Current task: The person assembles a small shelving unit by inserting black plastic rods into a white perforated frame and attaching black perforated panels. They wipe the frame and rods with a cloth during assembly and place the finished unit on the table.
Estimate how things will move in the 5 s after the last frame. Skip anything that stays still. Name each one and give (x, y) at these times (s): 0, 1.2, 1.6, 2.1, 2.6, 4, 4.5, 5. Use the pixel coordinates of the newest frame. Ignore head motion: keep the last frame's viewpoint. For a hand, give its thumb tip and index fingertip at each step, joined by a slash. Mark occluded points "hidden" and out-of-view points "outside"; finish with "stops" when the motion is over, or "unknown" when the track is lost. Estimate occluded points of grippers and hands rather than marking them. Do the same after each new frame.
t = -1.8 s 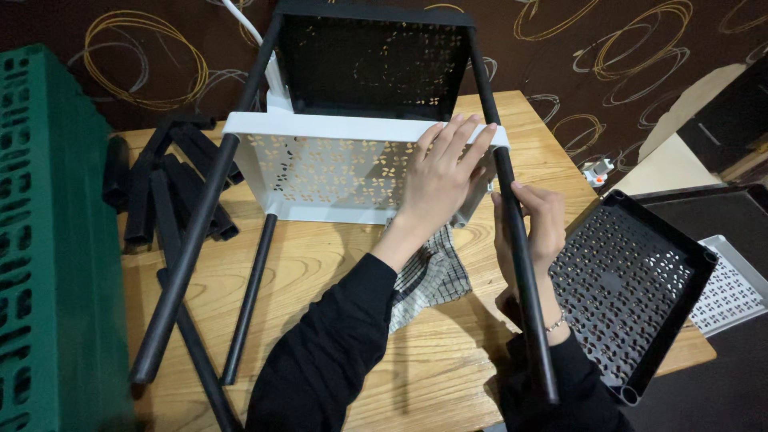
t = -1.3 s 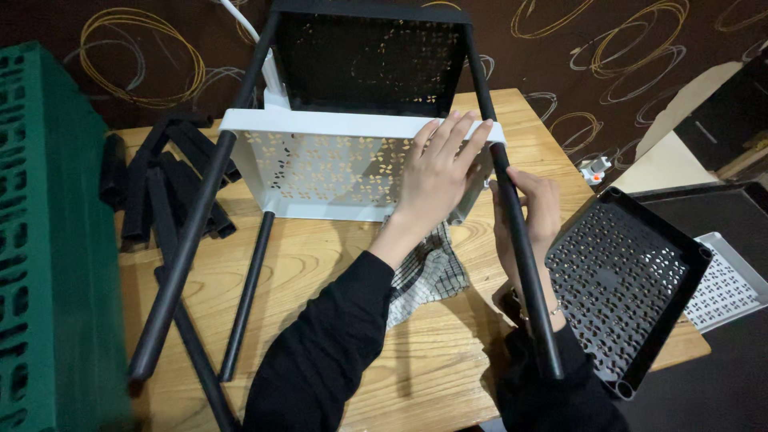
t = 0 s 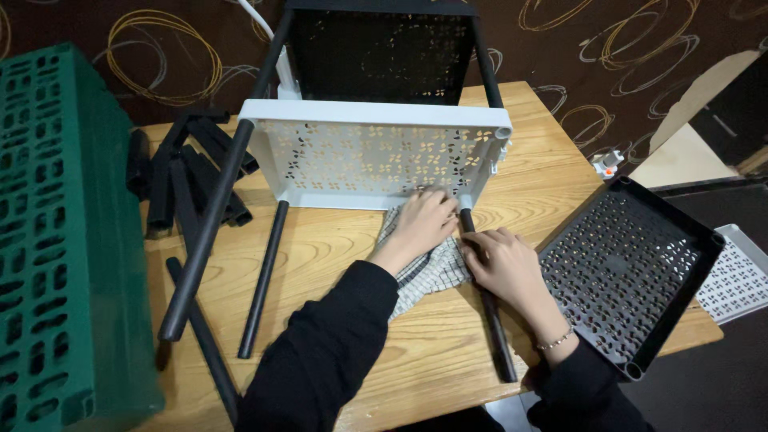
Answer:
shelving unit with white and black perforated trays: (374, 154) (376, 149) (368, 162) (350, 178) (350, 178) (380, 139) (376, 133) (382, 146)
black plastic rod: (487, 296) (474, 287) (478, 279) stops
black plastic rod: (206, 342) (206, 342) (206, 342) (194, 341) (263, 358) (527, 244) (531, 234) (531, 229)
left hand: (454, 219)/(452, 206) (453, 220)/(456, 209) (399, 221)/(402, 213) (212, 340)/(183, 323) (262, 367)/(248, 334) (496, 149)/(498, 106) stops
right hand: (467, 251)/(467, 239) (457, 236)/(460, 224) (418, 231)/(420, 225) (284, 311)/(291, 302) (276, 331)/(238, 307) (503, 189)/(514, 176) (502, 170)/(513, 163) (507, 166)/(515, 163)

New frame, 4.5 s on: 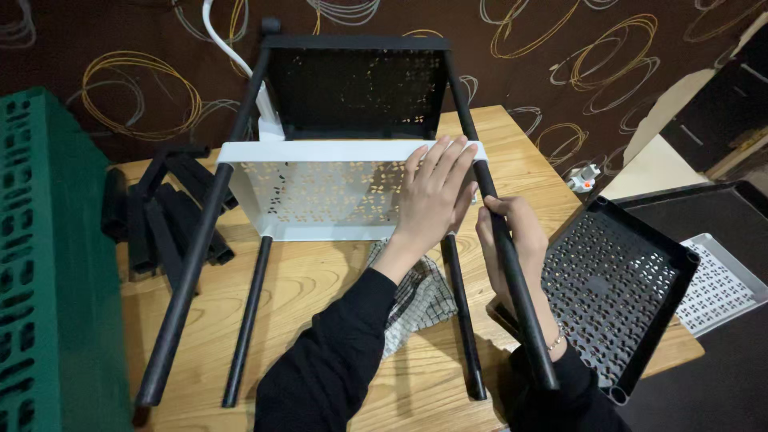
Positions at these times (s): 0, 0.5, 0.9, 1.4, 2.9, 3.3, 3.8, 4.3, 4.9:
shelving unit with white and black perforated trays: (350, 186) (354, 191) (363, 189) (397, 199) stops
black plastic rod: (514, 274) (513, 267) (515, 263) (515, 265) (535, 299) (559, 298) stops
checkered cloth: (416, 295) (416, 295) (416, 295) (416, 295) (416, 295) (416, 295) (416, 295) (416, 295) (396, 300)
black perforated tray: (607, 294) (607, 294) (607, 294) (607, 294) (611, 289) (622, 295) (627, 309) (497, 332) (564, 284)
left hand: (472, 183)/(473, 146) (476, 183)/(475, 145) (483, 188)/(480, 147) (499, 243)/(515, 185) outside/(562, 368) outside/(555, 331) (553, 360)/(556, 330) (413, 404)/(405, 379) (433, 339)/(437, 303)
right hand: (482, 210)/(492, 203) (486, 206)/(494, 203) (491, 206)/(496, 205) (539, 275)/(556, 239) (548, 335)/(542, 307) (580, 348)/(585, 323) (577, 392)/(579, 374) (427, 431)/(429, 409) (533, 378)/(536, 361)

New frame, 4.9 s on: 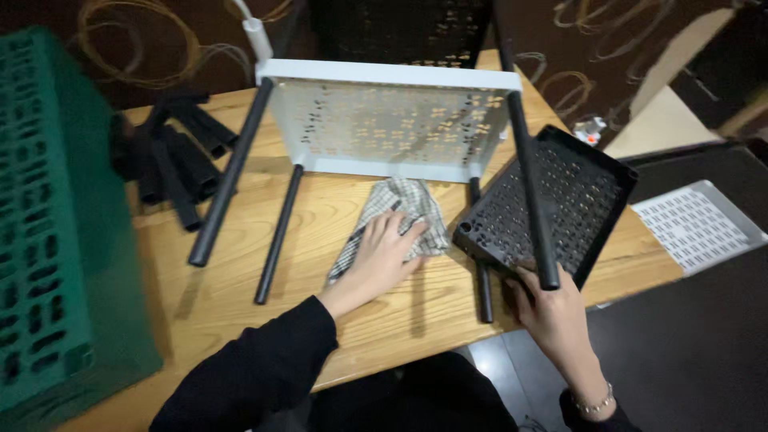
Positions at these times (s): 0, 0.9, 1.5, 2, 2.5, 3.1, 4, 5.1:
checkered cloth: (390, 228) (538, 133) (586, 59) (522, 83) (524, 122) (517, 127) (564, 225) (502, 213)
black perforated tray: (550, 210) (572, 196) stops
left hand: (423, 258)/(427, 223) (533, 189)/(546, 164) (489, 126)/(502, 72) (486, 115)/(503, 71) (482, 110)/(505, 68) (480, 110)/(503, 68) (472, 110)/(498, 65) (467, 235)/(482, 206)
right hand: (513, 286)/(516, 271) (545, 136)/(546, 92) (629, 73)/(635, 44) (500, 102)/(504, 95) (504, 152)/(510, 147) (500, 142)/(510, 139) (532, 256)/(526, 241) (523, 239)/(521, 204)

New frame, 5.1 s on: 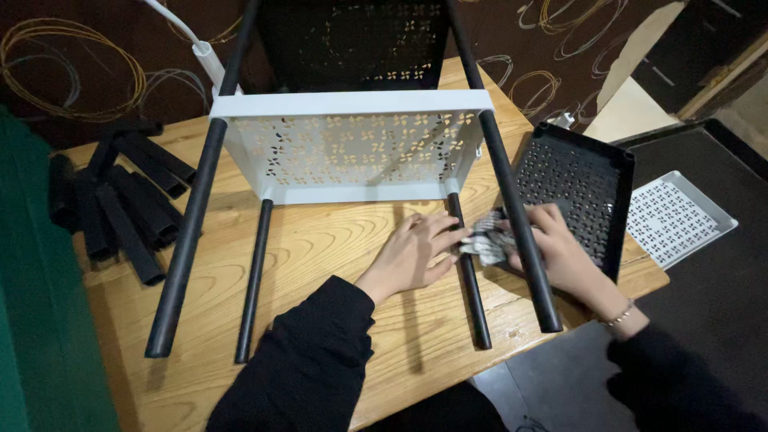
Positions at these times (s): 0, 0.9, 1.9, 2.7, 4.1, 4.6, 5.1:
checkered cloth: (490, 240) (457, 249) (359, 331) (234, 209) (210, 335) (240, 222) (272, 201)
left hand: (452, 258)/(464, 227) (420, 227)/(424, 210) (317, 269)/(313, 262) (212, 264)/(194, 237) (181, 244)/(190, 243) (187, 247)/(184, 240) (189, 261)/(191, 260)
right hand: (508, 258)/(503, 223) (452, 288)/(445, 267) (363, 355)/(344, 325) (244, 234)/(217, 212) (242, 354)/(202, 340) (255, 244)/(230, 228) (252, 227)/(230, 220)

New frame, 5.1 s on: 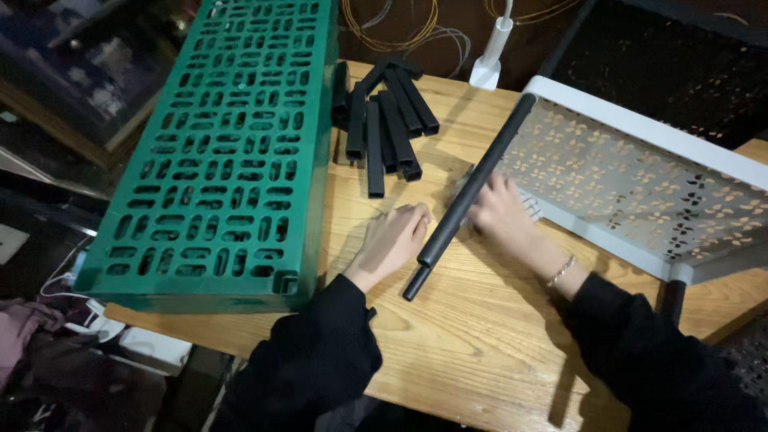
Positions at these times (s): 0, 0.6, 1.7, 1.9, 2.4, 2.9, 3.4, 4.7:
checkered cloth: (510, 206) (472, 203) (465, 175) (490, 127) (463, 174) (485, 138) (466, 180) (462, 237)
left hand: (423, 220)/(422, 220) (424, 196)/(414, 175) (418, 262)/(414, 237) (420, 261)/(416, 233) (416, 262)/(422, 226) (424, 265)/(412, 222) (425, 272)/(414, 220) (412, 283)/(398, 234)
right hand: (478, 219)/(464, 203) (487, 232)/(462, 211) (434, 234)/(424, 220) (467, 188)/(462, 156) (441, 230)/(437, 217) (458, 189)/(461, 168) (446, 224)/(433, 213) (463, 292)/(443, 274)

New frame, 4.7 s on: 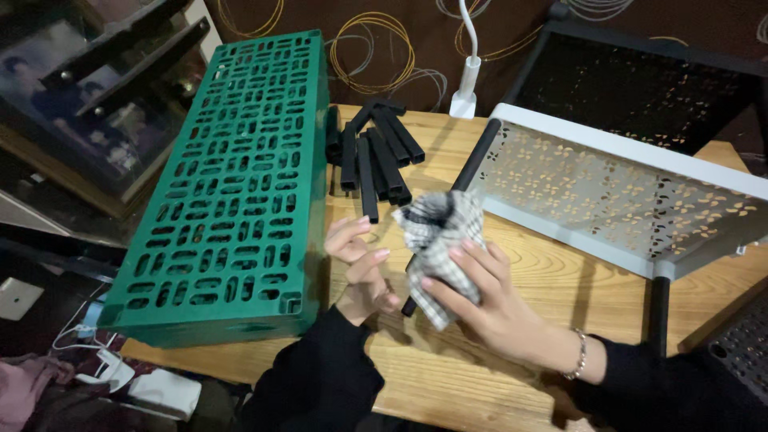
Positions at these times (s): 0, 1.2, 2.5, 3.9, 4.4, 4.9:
shelving unit with white and black perforated trays: (612, 190) (612, 190) (662, 206) (717, 187) (703, 184) (703, 184)
black plastic rod: (658, 318) (658, 318) outside (656, 320) (629, 304) (629, 304)
checkered cloth: (444, 250) (347, 274) stops
black perforated tray: (738, 348) (738, 348) outside outside (685, 417) (584, 332)
left hand: (400, 294)/(383, 251) (554, 416)/(571, 400) outside (533, 332)/(542, 314) (493, 376)/(516, 374) (453, 373)/(455, 338)
right hand: (451, 301)/(428, 284) (661, 401)/(657, 368) outside (593, 395)/(569, 367) outside (486, 430)/(464, 406)

